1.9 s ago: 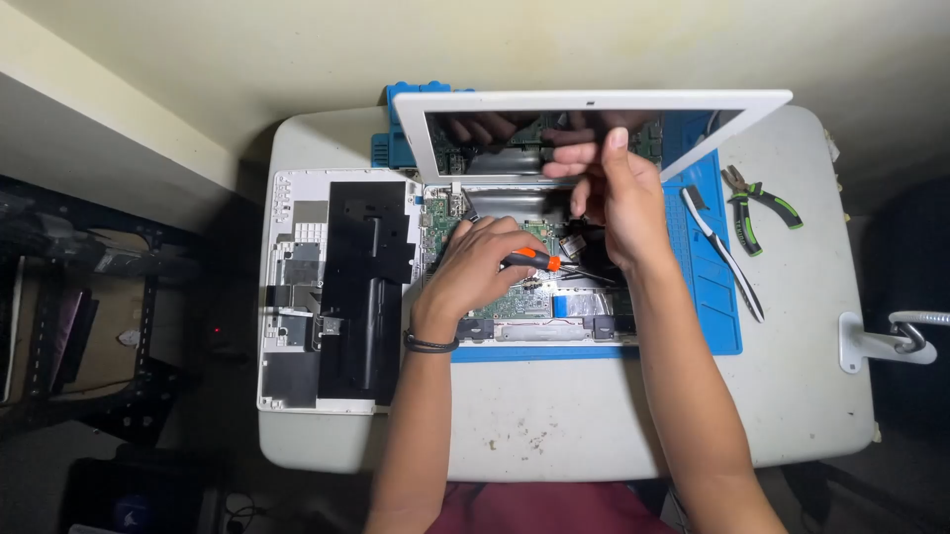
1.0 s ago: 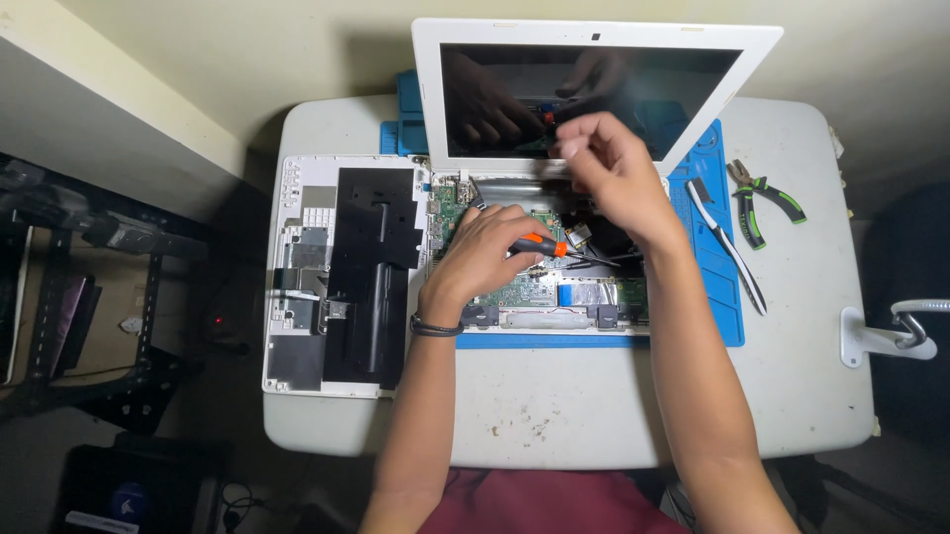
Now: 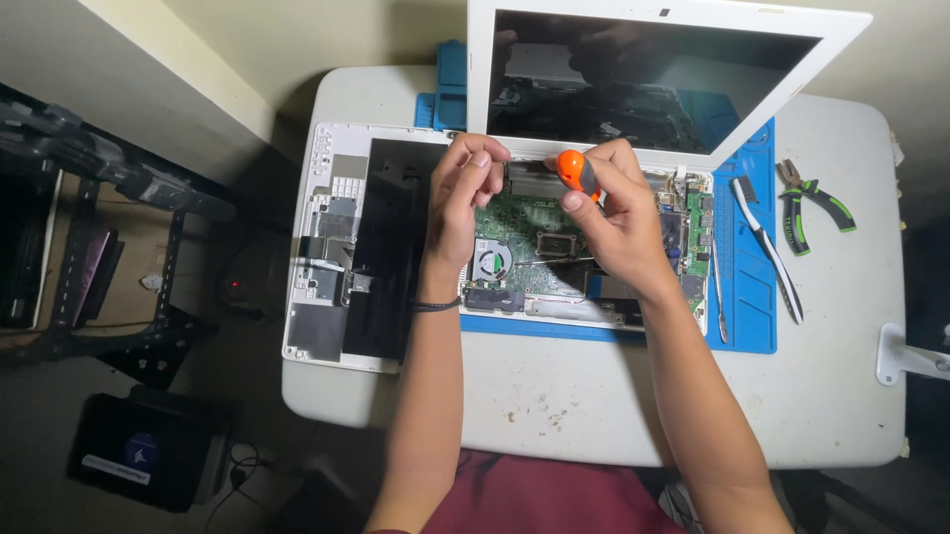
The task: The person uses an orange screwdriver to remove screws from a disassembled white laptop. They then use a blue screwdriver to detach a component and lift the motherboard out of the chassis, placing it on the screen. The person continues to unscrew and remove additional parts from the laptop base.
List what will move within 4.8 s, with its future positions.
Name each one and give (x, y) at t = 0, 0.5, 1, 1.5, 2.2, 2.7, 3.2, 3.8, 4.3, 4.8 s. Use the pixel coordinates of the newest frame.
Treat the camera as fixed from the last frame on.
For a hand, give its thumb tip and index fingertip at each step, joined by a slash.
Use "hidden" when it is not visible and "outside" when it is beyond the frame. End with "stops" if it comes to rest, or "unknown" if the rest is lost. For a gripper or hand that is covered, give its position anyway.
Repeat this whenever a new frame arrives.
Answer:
orange and black screwdriver: (579, 177) (546, 192) (510, 233) (499, 249) (499, 252) (491, 263) (476, 264) (480, 244) (470, 259) (461, 273)
left hand: (485, 155)/(505, 156) (511, 185)/(543, 150) (498, 194)/(540, 183) (496, 232)/(536, 239) (498, 243)/(528, 248) (484, 257)/(515, 264) (465, 275)/(483, 256) (476, 280)/(466, 235) (429, 278)/(480, 215) (392, 253)/(478, 201)
right hand: (565, 191)/(553, 162) (527, 214)/(531, 172) (500, 257)/(502, 226) (503, 269)/(495, 249) (508, 269)/(496, 258) (500, 271)/(493, 281) (476, 278)/(475, 275) (487, 246)/(478, 227) (478, 269)/(457, 253) (441, 292)/(433, 264)

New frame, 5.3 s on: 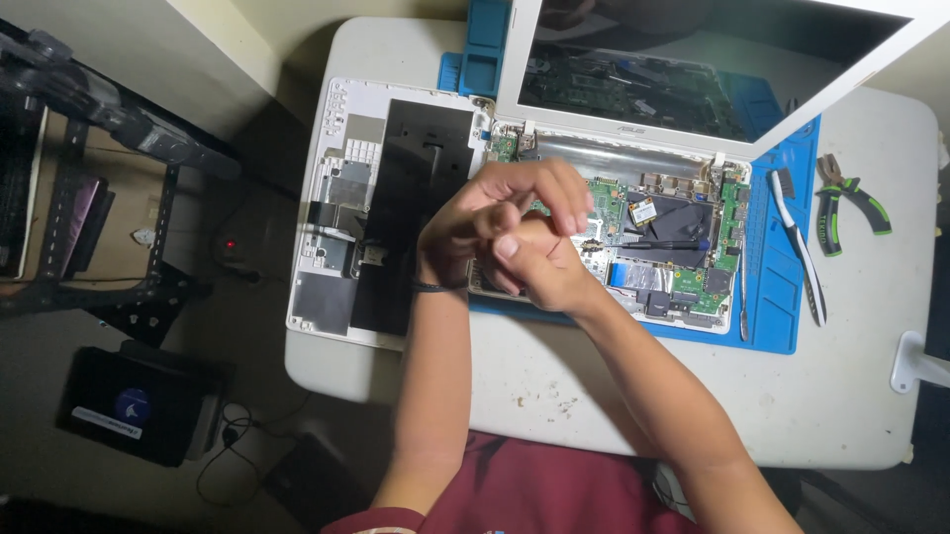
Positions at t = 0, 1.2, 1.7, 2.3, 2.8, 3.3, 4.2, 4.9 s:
orange and black screwdriver: (497, 252) (496, 245) (498, 253) (505, 232) (520, 222) (526, 205) (523, 212) (542, 204)
left hand: (498, 222)/(568, 233) (510, 215)/(540, 238) (492, 255)/(528, 248) (504, 261)/(518, 219) (527, 247)/(540, 218) (534, 220)/(550, 200) (519, 213)/(533, 195) (516, 198)/(516, 178)
right hand: (494, 242)/(507, 293) (509, 250)/(482, 244) (506, 251)/(481, 245) (516, 267)/(517, 241) (507, 265)/(507, 231) (511, 244)/(512, 213) (511, 235)/(503, 200) (521, 228)/(517, 188)

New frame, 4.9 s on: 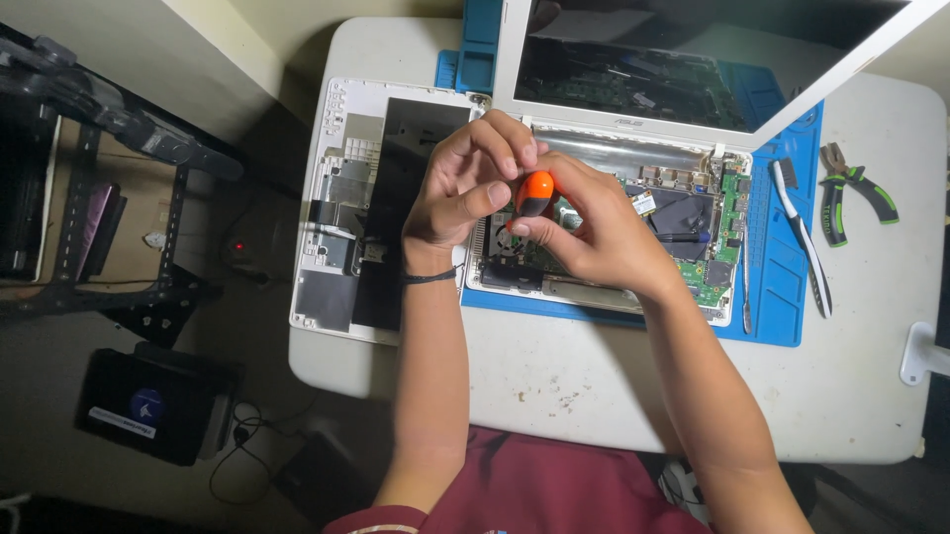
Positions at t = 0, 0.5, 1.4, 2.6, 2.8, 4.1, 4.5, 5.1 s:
orange and black screwdriver: (533, 197) (567, 157) (581, 141) (579, 182) (558, 161) (490, 114) stops
thin blue-capped screwdriver: (674, 237) (674, 237) (625, 239) (663, 211) (677, 196) (563, 189) (565, 190) (560, 200)
left hand: (506, 191)/(506, 172) (554, 171)/(586, 112) (583, 154)/(597, 108) (605, 205)/(607, 179) (592, 176)/(585, 156) (519, 122)/(520, 124) stops
right hand: (513, 221)/(508, 181) (534, 191)/(584, 119) (625, 240)/(628, 243) (664, 209)/(648, 208) (689, 210)/(683, 196) (558, 192)/(555, 187) (559, 195)/(554, 185) (552, 204)/(547, 193)

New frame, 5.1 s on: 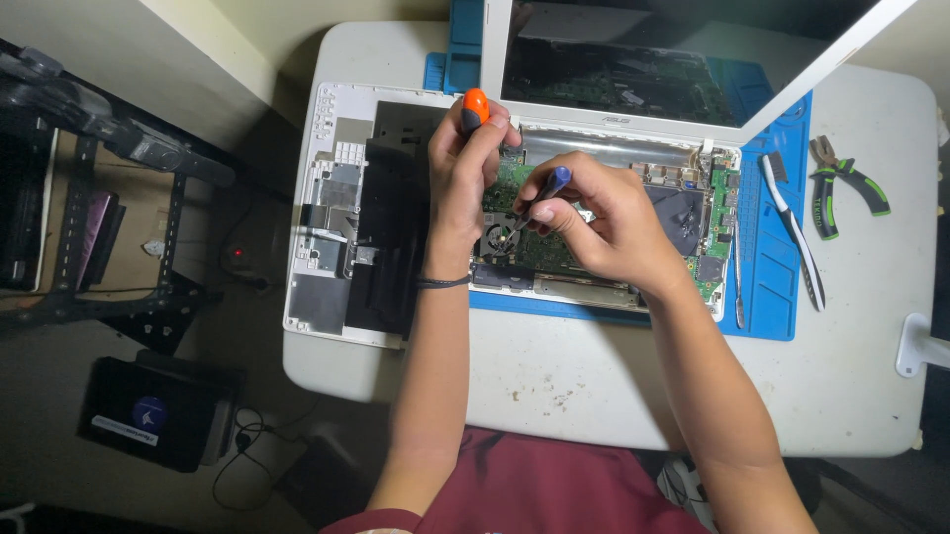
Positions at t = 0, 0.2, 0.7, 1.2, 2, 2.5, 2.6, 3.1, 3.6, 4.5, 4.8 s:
thin blue-capped screwdriver: (542, 199) (544, 196) (538, 213) (542, 216) (534, 218) (537, 218) (537, 217) (535, 220) (536, 195) (551, 206) (645, 156)
left hand: (503, 118)/(502, 126) (502, 118)/(503, 126) (501, 122)/(506, 124) (503, 122)/(504, 126) (503, 122)/(507, 125) (502, 123)/(507, 127) (502, 122)/(507, 127) (503, 122)/(506, 127) (506, 121)/(508, 127) (504, 122)/(508, 124) (515, 134)/(521, 130)
right hand: (536, 203)/(532, 193) (538, 200)/(534, 191) (539, 219)/(525, 211) (543, 221)/(527, 215) (537, 225)/(523, 216) (537, 224)/(526, 215) (539, 226)/(524, 217) (537, 229)/(522, 220) (536, 208)/(530, 181) (553, 217)/(548, 197) (678, 131)/(715, 109)

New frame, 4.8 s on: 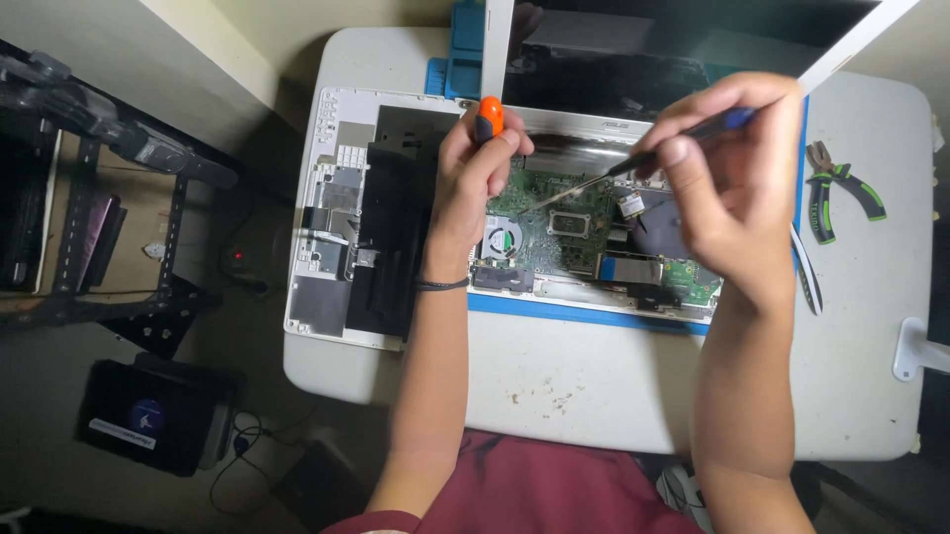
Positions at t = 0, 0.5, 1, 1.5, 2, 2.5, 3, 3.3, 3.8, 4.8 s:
orange and black screwdriver: (488, 123) (518, 144) (558, 176) (532, 162) (631, 168) (647, 177) (637, 168) stops
thin blue-capped screwdriver: (641, 160) (735, 109) (705, 120) (728, 114) (856, 94) (806, 102) (735, 130) (701, 149) (687, 151) (661, 163)
left hand: (514, 139)/(519, 135) (555, 153)/(550, 148) (599, 166)/(603, 141) (571, 152)/(567, 140) (615, 185)/(641, 153) (614, 176)/(657, 162) (585, 189)/(594, 173) (577, 194)/(589, 179) (584, 189)/(596, 179) (577, 189)/(604, 179)
right hand: (673, 136)/(709, 115) (787, 78)/(836, 69) (735, 90)/(781, 76) (770, 84)/(820, 77) (949, 76)/outside (878, 68)/(929, 71) (786, 101)/(817, 111) (736, 133)/(756, 139) (716, 140)/(735, 147) (610, 213)/(618, 203)

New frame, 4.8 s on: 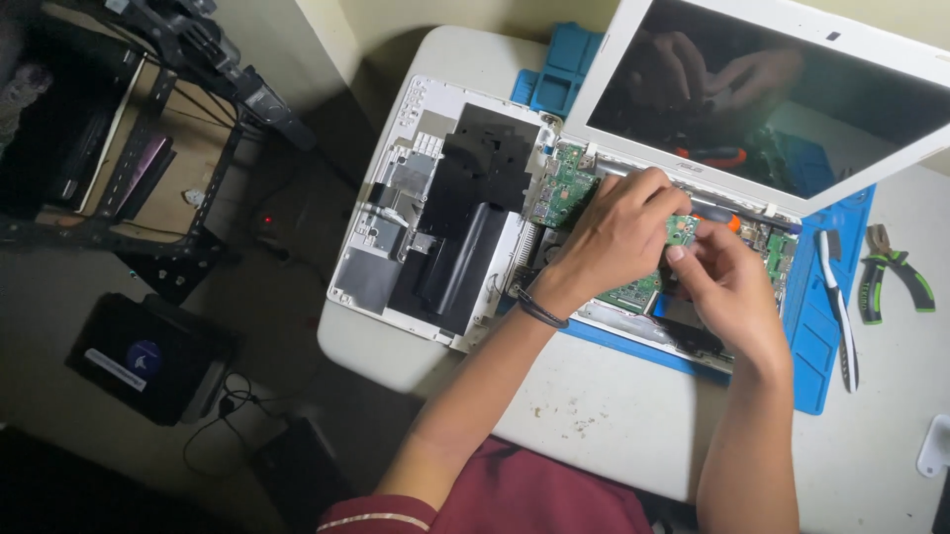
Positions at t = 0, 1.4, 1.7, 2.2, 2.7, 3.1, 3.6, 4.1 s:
left hand: (649, 220)/(679, 216) (697, 247)/(702, 258) (692, 248)/(703, 251) (615, 169)/(637, 164) (619, 186)/(621, 171) (627, 210)/(616, 185) (602, 204)/(613, 197) (607, 208)/(621, 198)
right hand: (674, 250)/(682, 243) (666, 241)/(659, 239) (679, 237)/(677, 233) (659, 255)/(674, 232) (658, 249)/(669, 228) (660, 244)/(671, 228) (632, 260)/(703, 196) (604, 310)/(658, 202)

